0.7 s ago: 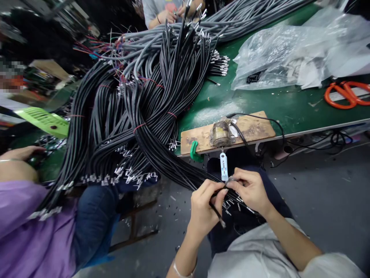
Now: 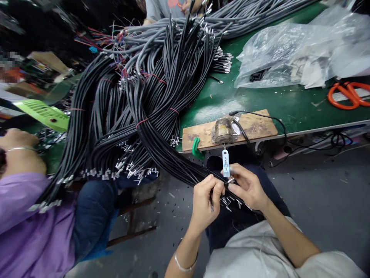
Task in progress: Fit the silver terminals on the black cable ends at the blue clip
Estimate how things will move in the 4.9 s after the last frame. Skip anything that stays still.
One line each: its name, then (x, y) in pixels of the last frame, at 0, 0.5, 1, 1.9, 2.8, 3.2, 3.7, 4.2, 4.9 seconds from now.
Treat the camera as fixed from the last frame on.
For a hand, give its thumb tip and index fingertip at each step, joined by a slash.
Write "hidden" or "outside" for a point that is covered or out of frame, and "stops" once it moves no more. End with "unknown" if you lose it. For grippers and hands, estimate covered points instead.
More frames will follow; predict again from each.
left hand: (220, 182)/(222, 198) (221, 183)/(224, 191) (224, 184)/(226, 193) (232, 195)/(232, 200) (225, 190)/(225, 196) (224, 191)/(222, 194) (223, 183)/(221, 184) (226, 182)/(227, 184) (224, 185)/(228, 185)
right hand: (228, 183)/(225, 176) (235, 182)/(229, 176) (231, 183)/(232, 165) (233, 193)/(232, 192) (230, 184)/(229, 196) (227, 155)/(227, 164) (234, 152)/(214, 161) (232, 150)/(218, 166) (226, 187)/(224, 186)

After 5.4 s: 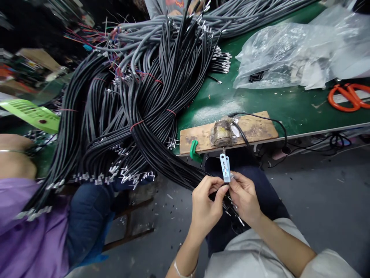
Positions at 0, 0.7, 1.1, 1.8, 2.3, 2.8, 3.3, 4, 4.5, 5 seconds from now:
left hand: (226, 186)/(226, 186) (226, 188)/(224, 202) (226, 190)/(228, 196) (220, 192)/(219, 197) (215, 188)/(217, 202) (220, 200)/(219, 208) (222, 194)/(221, 197) (226, 187)/(223, 193) (206, 192)/(205, 192) (221, 191)/(228, 180)
right hand: (229, 178)/(227, 181) (226, 185)/(230, 189) (229, 188)/(228, 189) (233, 167)/(215, 170) (223, 188)/(217, 193) (223, 199)/(223, 208) (228, 154)/(222, 167) (234, 149)/(215, 165) (239, 169)/(227, 173) (242, 194)/(235, 190)

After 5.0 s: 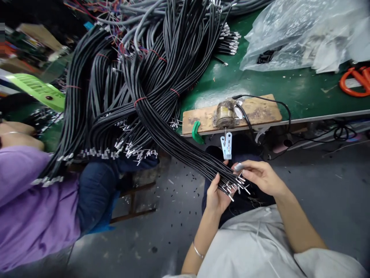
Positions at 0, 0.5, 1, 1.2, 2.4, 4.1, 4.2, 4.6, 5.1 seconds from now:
black cable bundle with red band: (157, 129) (158, 128) (168, 136) (168, 133) (177, 145) outside outside outside outside
left hand: (221, 172)/(228, 163) (213, 174)/(229, 165) (153, 144)/(142, 134) (159, 106)/(131, 89) (169, 110)/(160, 108) unknown
right hand: (241, 173)/(235, 170) (241, 176)/(235, 173) (219, 194)/(214, 163) (219, 193)/(215, 165) unknown

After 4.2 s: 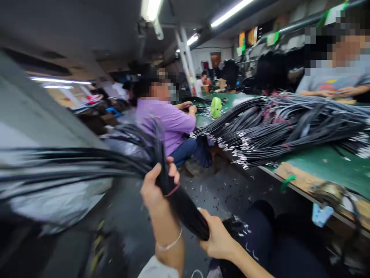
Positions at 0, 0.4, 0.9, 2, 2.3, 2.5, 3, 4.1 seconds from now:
black cable bundle with red band: (180, 205) (202, 222) (201, 226) (204, 227) (197, 235) (201, 231) (205, 231) (209, 228)
left hand: (167, 167)/(174, 165) (199, 162)/(201, 160) (212, 169)/(212, 176) (216, 172)/(216, 178) (201, 166)/(203, 174) (189, 162)/(188, 172) (202, 166)/(200, 175) (202, 166)/(201, 173)
right hand: (196, 244)/(192, 214) (214, 202)/(208, 195) (218, 215)/(212, 216) (215, 228)/(217, 216) unknown

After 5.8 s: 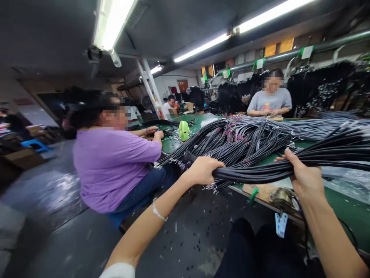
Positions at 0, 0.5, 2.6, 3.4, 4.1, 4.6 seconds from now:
black cable bundle with red band: (254, 175) (251, 174) (224, 166) stops
left hand: (214, 176)/(224, 171) (253, 179)/(253, 177) outside (261, 251)/(253, 264) (266, 256)/(263, 267) (271, 255)/(268, 263)
right hand: (286, 147)/(292, 153) (323, 187)/(336, 185) (248, 178)/(251, 174) (265, 245)/(264, 244) (272, 241)/(271, 251) (277, 243)/(271, 251)

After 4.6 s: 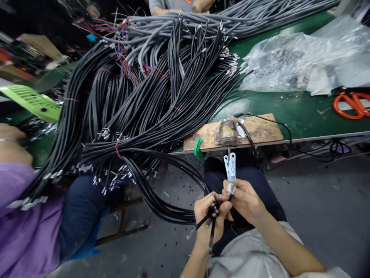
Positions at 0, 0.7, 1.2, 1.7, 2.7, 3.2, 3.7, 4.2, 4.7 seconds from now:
left hand: (230, 200)/(230, 206) (226, 197)/(227, 206) (233, 200)/(230, 197) (229, 189)/(232, 189) (236, 200)/(235, 205) (229, 197)/(229, 198) (226, 195)/(228, 209) (231, 196)/(230, 204) (231, 199)/(226, 199)
right hand: (233, 189)/(230, 196) (231, 193)/(232, 197) (236, 157)/(233, 168) (233, 152)/(223, 164) (230, 197)/(230, 195) (235, 186)/(232, 190) (232, 196)/(233, 195) (233, 192)/(232, 193) (226, 160)/(234, 170)

